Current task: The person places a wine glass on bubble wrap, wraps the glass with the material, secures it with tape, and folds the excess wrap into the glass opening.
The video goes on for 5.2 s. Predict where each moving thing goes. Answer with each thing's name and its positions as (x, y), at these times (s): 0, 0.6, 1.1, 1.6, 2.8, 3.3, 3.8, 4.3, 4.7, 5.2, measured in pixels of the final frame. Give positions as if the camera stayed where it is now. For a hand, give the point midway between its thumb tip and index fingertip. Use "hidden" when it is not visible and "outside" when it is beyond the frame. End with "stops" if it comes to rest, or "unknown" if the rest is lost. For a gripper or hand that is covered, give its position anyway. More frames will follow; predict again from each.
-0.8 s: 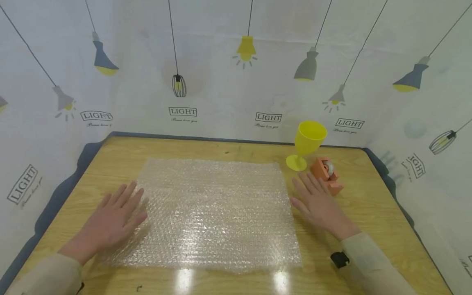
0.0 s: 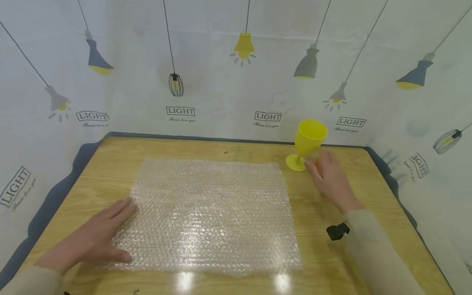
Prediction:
yellow plastic wine glass: (307, 143) (306, 142) (307, 143) (308, 143) (291, 149) (288, 153) (286, 155) (285, 156) (280, 157) (272, 159)
clear bubble wrap sheet: (209, 212) (209, 212) (209, 212) (209, 212) (209, 212) (216, 211) (220, 209) (222, 207) stops
left hand: (141, 225) (140, 230) (140, 230) (140, 229) (141, 230) (146, 228) (152, 225) (155, 225) stops
right hand: (307, 153) (311, 141) (310, 136) (310, 136) (293, 143) (289, 147) (287, 149) (286, 150) (282, 151) (273, 153)

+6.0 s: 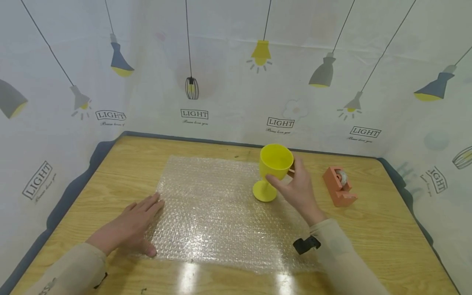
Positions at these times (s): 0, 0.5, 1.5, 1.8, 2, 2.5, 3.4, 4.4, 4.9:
yellow plastic wine glass: (273, 170) (267, 172) (254, 178) (251, 179) (249, 181) (240, 185) (227, 191) (218, 196) (211, 198)
right hand: (274, 165) (268, 167) (255, 174) (252, 174) (249, 175) (242, 178) (229, 185) (221, 189) (213, 192)

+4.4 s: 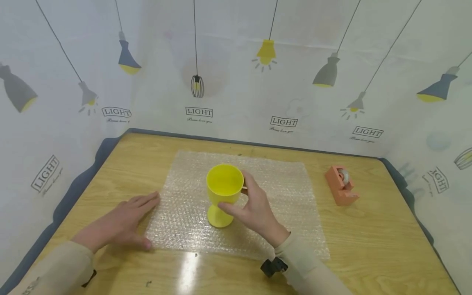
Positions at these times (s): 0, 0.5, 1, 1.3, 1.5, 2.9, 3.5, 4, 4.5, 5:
yellow plastic wine glass: (223, 192) (216, 194) (206, 196) (200, 198) (197, 198) (174, 200) stops
right hand: (226, 185) (218, 188) (209, 190) (202, 191) (199, 192) (179, 182) stops

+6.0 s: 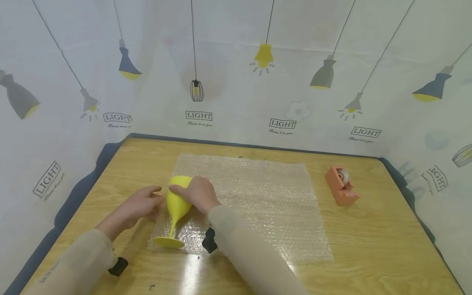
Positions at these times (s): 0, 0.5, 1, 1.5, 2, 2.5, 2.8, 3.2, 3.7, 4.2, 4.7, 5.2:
yellow plastic wine glass: (178, 206) (178, 206) (180, 206) (182, 206) (187, 206) (190, 206) (194, 207) (197, 207) (202, 207) (205, 206) stops
left hand: (166, 191) (169, 188) (171, 188) (175, 188) (180, 191) (182, 189) (186, 187) (191, 187) (196, 187) (200, 186) (203, 188) (209, 190)
right hand: (183, 188) (184, 189) (187, 187) (190, 188) (196, 188) (202, 189) (207, 190) (211, 189) (217, 191) (220, 193) (222, 195) (226, 197)

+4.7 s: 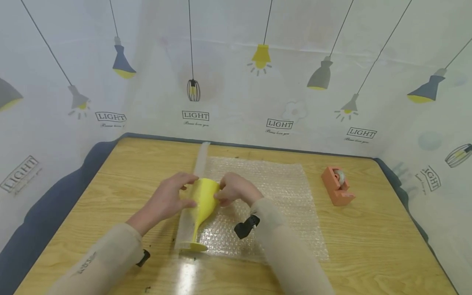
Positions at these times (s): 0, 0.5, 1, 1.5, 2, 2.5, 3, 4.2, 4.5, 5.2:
yellow plastic wine glass: (203, 207) (205, 209) (208, 209) (212, 209) (214, 209) (215, 209) (215, 209) (218, 208) (219, 208) (222, 208)
left hand: (200, 189) (206, 190) (212, 191) (219, 192) (222, 193) (223, 192) (215, 191) (217, 191) (219, 192) (225, 192)
right hand: (219, 196) (223, 197) (225, 197) (227, 199) (225, 195) (226, 196) (227, 196) (230, 197) (234, 192) (238, 193)

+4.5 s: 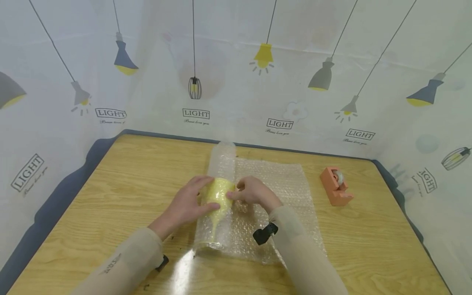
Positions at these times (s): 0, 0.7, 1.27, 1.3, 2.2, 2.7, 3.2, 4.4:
yellow plastic wine glass: (218, 206) (221, 206) (224, 207) (224, 207) (229, 208) (230, 208) (231, 208) (237, 211)
left hand: (218, 189) (224, 190) (229, 191) (229, 191) (235, 192) (238, 192) (228, 188) (236, 191)
right hand: (233, 190) (237, 191) (239, 194) (239, 194) (235, 197) (236, 198) (238, 197) (246, 200)

